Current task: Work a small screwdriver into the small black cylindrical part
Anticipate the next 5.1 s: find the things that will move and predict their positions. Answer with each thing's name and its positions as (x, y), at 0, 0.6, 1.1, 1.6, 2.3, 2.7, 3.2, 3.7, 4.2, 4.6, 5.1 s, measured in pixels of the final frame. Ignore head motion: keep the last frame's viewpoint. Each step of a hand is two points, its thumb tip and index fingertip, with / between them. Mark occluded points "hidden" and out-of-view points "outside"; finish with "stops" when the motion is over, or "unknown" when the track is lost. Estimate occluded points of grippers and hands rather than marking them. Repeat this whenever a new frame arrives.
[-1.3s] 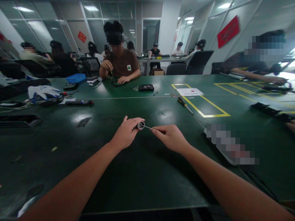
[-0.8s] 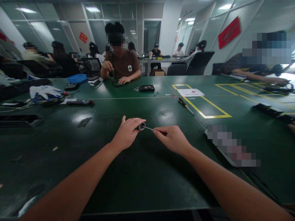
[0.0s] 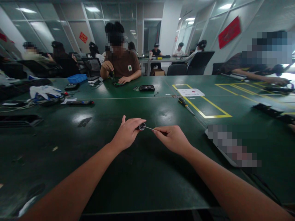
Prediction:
small screwdriver with amber handle: (155, 130) (155, 131) (154, 130) (155, 131) (158, 124) (159, 124) (158, 126) (157, 123) stops
right hand: (155, 131)/(153, 138) (155, 132)/(152, 138) (154, 132)/(155, 140) (154, 133)/(152, 130) (161, 120)/(158, 122) (160, 123)/(156, 122) (158, 127)/(154, 124) (161, 121)/(158, 121) (161, 123)/(157, 121) stops

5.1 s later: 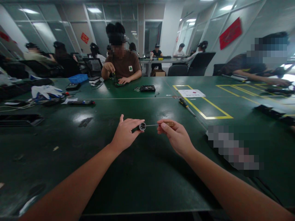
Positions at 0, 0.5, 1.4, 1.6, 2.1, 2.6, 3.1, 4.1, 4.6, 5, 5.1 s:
right hand: (162, 124)/(158, 123) (163, 122)/(160, 121) (162, 123)/(158, 122) (160, 125)/(157, 123) (161, 127)/(156, 125) (162, 123)/(157, 123) (167, 118)/(163, 121) (167, 119)/(163, 122) (162, 125)/(159, 125) (166, 120)/(162, 122) (166, 121)/(162, 122)

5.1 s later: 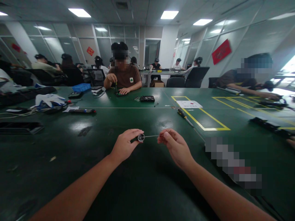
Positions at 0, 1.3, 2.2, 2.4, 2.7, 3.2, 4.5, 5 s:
right hand: (164, 132)/(161, 134) (161, 136)/(159, 136) (164, 133)/(161, 134) (161, 135)/(159, 136) (159, 139)/(156, 138) (164, 133)/(161, 134) (159, 137)/(157, 137) (159, 137)/(157, 137)

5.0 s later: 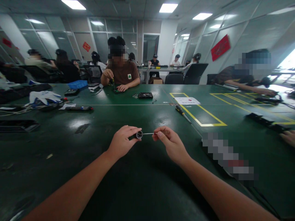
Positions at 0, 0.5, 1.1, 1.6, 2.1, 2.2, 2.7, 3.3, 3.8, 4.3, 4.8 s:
small screwdriver with amber handle: (155, 133) (155, 132) (156, 133) (152, 138) stops
right hand: (157, 133)/(154, 133) (159, 129)/(157, 130) (158, 131)/(156, 132) (152, 139)/(148, 139) (151, 140)/(146, 141) stops

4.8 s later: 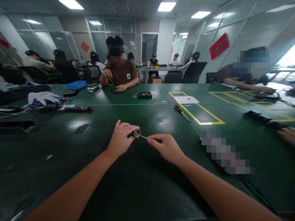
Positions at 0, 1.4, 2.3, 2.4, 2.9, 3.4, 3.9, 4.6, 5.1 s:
small screwdriver with amber handle: (149, 139) (150, 139) (157, 131) (156, 131) (154, 138) (153, 137) (153, 135) stops
right hand: (149, 140)/(145, 141) (150, 140)/(145, 142) (154, 135)/(152, 129) (154, 136)/(152, 130) (152, 139)/(149, 138) (152, 140)/(148, 138) (154, 136)/(150, 135) stops

